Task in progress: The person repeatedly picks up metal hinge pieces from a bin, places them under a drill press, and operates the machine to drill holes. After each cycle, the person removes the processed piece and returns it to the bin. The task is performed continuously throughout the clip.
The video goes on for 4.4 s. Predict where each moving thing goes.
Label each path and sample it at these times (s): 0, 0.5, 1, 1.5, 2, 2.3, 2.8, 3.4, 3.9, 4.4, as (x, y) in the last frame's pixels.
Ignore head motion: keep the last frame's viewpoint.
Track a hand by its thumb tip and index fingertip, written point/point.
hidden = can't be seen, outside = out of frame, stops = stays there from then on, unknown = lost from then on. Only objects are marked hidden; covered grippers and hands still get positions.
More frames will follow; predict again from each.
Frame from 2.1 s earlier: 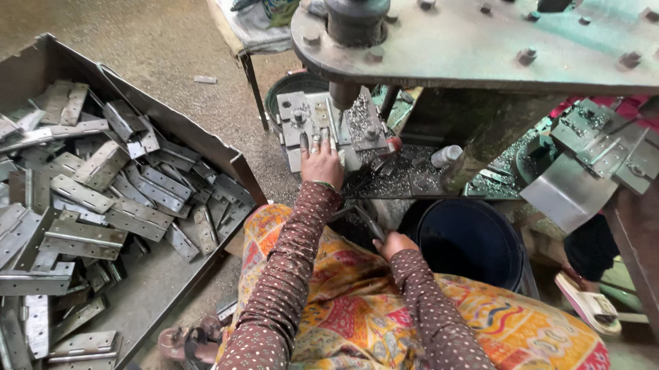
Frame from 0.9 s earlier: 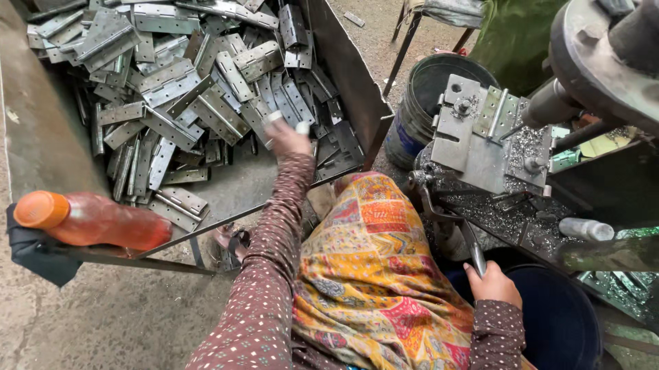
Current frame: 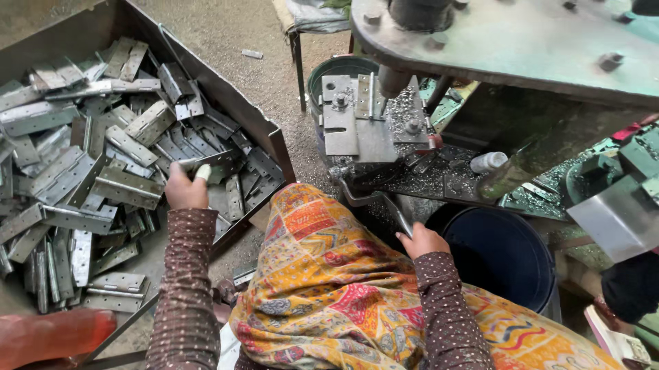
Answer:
steel hinge with holes: (370, 97) (370, 97) (364, 87) (366, 88) (363, 84) (360, 78) hidden hidden hidden hidden
steel hinge with holes: (211, 166) (369, 148) (369, 131) (370, 133) (368, 128) (365, 118) (367, 118) (368, 105) (366, 98) (371, 135)
left hand: (206, 165)/(193, 164) (378, 172)/(375, 163) (370, 160)/(366, 146) (372, 162)/(366, 157) (366, 157)/(363, 151) (366, 147)/(362, 143) (369, 143)/(367, 139) (367, 139)/(365, 135) (361, 128)/(359, 126) (372, 164)/(373, 152)
right hand: (400, 233)/(416, 236) (398, 229)/(415, 227) (400, 228)/(412, 227) (402, 222)/(415, 221) (392, 234)/(405, 228) (398, 225)/(413, 224) (400, 227)/(416, 227) (395, 233)/(410, 229) (396, 236)/(406, 231) (412, 200)/(427, 198)

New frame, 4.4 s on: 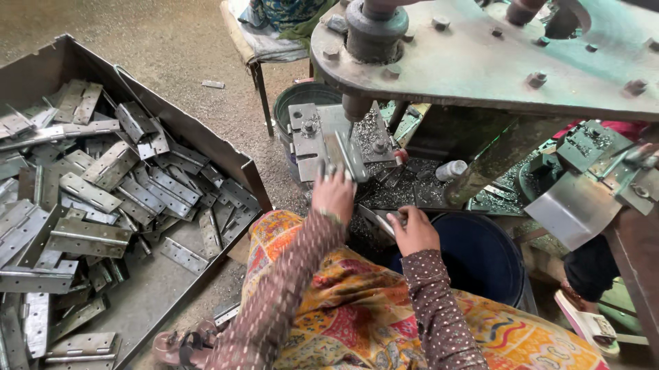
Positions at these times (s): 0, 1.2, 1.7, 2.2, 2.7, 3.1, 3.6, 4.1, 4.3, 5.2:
metal drill press lever: (375, 219) (378, 218) (372, 228) (371, 233) (376, 215) (375, 229) (375, 231) (381, 224) stops
steel hinge with holes: (344, 156) (346, 156) (343, 148) (336, 144) (339, 132) (340, 128) (337, 117) stops
steel hinge with holes: (183, 256) (183, 256) (183, 256) (183, 256) (183, 256) (183, 256) (183, 256) (183, 256) (170, 252) (178, 234)
left hand: (347, 185)/(347, 172) (355, 178)/(344, 154) (348, 176)/(341, 162) (343, 170)/(337, 165) (344, 165)/(341, 157) (348, 166)/(341, 161) (339, 151)/(336, 146) (254, 204)/(239, 189) (200, 239)/(168, 233) (199, 240)/(172, 234)
right hand: (390, 216)/(404, 213) (387, 221)/(400, 220) (377, 247)/(389, 241) (377, 253)/(391, 245) (383, 241)/(400, 237) (380, 252)/(394, 249) (383, 250)/(395, 245) (391, 248)/(407, 250) stops

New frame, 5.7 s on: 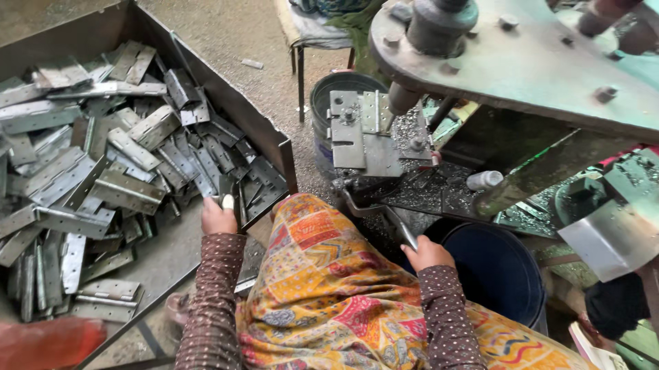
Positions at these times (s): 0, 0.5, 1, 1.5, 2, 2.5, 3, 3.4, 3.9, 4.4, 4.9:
steel hinge with holes: (376, 113) (376, 113) (377, 116) (374, 107) (373, 95) (370, 93) hidden hidden hidden hidden hidden
steel hinge with holes: (223, 191) (356, 139) (380, 157) (376, 149) (376, 136) (374, 131) (378, 122) (374, 112) (372, 125) (387, 165) (365, 148)
left hand: (229, 196)/(219, 199) (360, 156)/(356, 135) (381, 179)/(377, 158) (376, 179)/(371, 167) (376, 159)/(372, 147) (375, 159)/(372, 151) (377, 158)/(374, 152) (372, 141)/(369, 139) (373, 161)/(367, 161) (395, 174)/(389, 168) (357, 165)/(356, 140)
right hand: (403, 247)/(418, 250) (402, 245)/(418, 247) (407, 241)/(421, 242) (397, 254)/(408, 252) (401, 249)/(413, 247) (404, 240)/(419, 239) (397, 252)/(409, 250) (396, 245)/(410, 246) (410, 224)/(422, 228) (420, 214)/(433, 213) (417, 219)/(430, 219)

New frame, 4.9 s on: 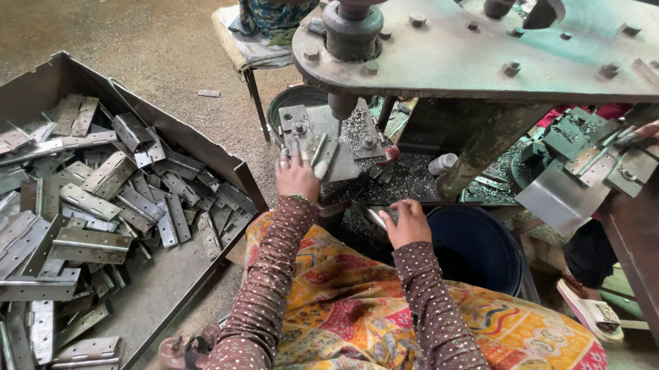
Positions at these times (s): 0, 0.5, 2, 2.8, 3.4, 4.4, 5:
metal drill press lever: (372, 216) (369, 218) (368, 227) (370, 232) (372, 224) (375, 231) (369, 226)
steel hinge with holes: (320, 154) (333, 151) (328, 130) (328, 120) stops
steel hinge with holes: (172, 220) (172, 220) (172, 220) (172, 220) (172, 220) (148, 215) (291, 172)
left hand: (315, 172)/(309, 148) (341, 174)/(331, 160) (335, 159)/(331, 158) (332, 149)/(330, 148) (194, 200)/(185, 200) (175, 236)/(149, 238) (274, 188)/(268, 164)
right hand: (382, 213)/(395, 211) (373, 233)/(392, 229) (375, 247)/(388, 241) (378, 251)/(390, 246) (380, 248)/(395, 246) (384, 250)/(399, 250) (380, 249)/(394, 247)

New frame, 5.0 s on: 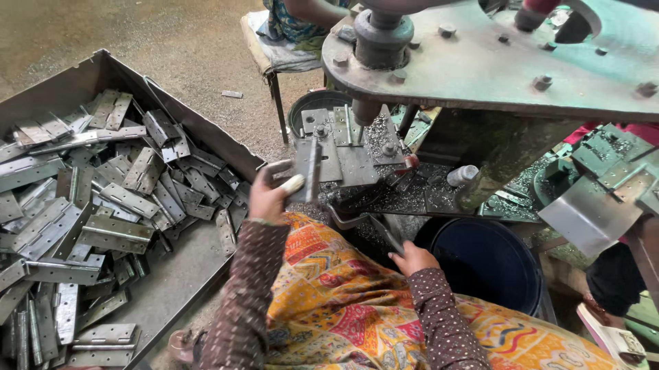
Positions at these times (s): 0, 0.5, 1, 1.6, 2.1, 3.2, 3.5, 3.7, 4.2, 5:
steel hinge with holes: (308, 171) (331, 166) (352, 160) (351, 156) (348, 155) (346, 137) stops
left hand: (291, 185)/(286, 162) (350, 187)/(337, 166) (368, 177)/(351, 160) (357, 170)/(350, 152) (352, 172)/(346, 163) (350, 168)/(344, 157) (352, 169)/(349, 157) (353, 164)/(350, 155) (348, 171)/(347, 162) (354, 171)/(346, 170)
right hand: (391, 253)/(405, 252) (389, 246)/(406, 243) (390, 252)/(403, 248) (390, 247)/(405, 245) (391, 241)/(403, 238) (386, 253)/(401, 253) (392, 246)/(406, 244) (389, 252)/(404, 252) (390, 251)/(406, 250) (392, 227)/(406, 229)

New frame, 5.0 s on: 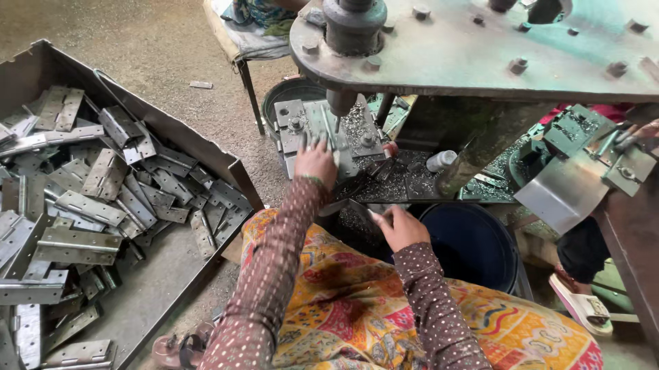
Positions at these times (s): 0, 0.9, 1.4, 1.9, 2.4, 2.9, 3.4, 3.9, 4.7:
metal drill press lever: (367, 211) (366, 213) (368, 213) (366, 223) (367, 217) (367, 221) (370, 221) (368, 217) (372, 225)
steel hinge with holes: (325, 131) (315, 137) (314, 153) (333, 152) (329, 150) (329, 133) (331, 127) (328, 127) (328, 117)
left hand: (335, 164)/(328, 163) (311, 142)/(306, 136) (320, 171)/(303, 150) (344, 173)/(328, 157) (335, 173)/(329, 164) (337, 163)/(329, 156) (336, 152)/(331, 148) (331, 162)/(328, 158) (332, 150)/(329, 148)
right hand: (377, 219)/(391, 220) (382, 206)/(395, 208) (373, 228)/(390, 223) (373, 243)/(384, 236) (376, 237)/(388, 232) (376, 244)/(386, 239) (379, 237)/(391, 231) (377, 240)/(387, 236) (377, 246)/(392, 245)

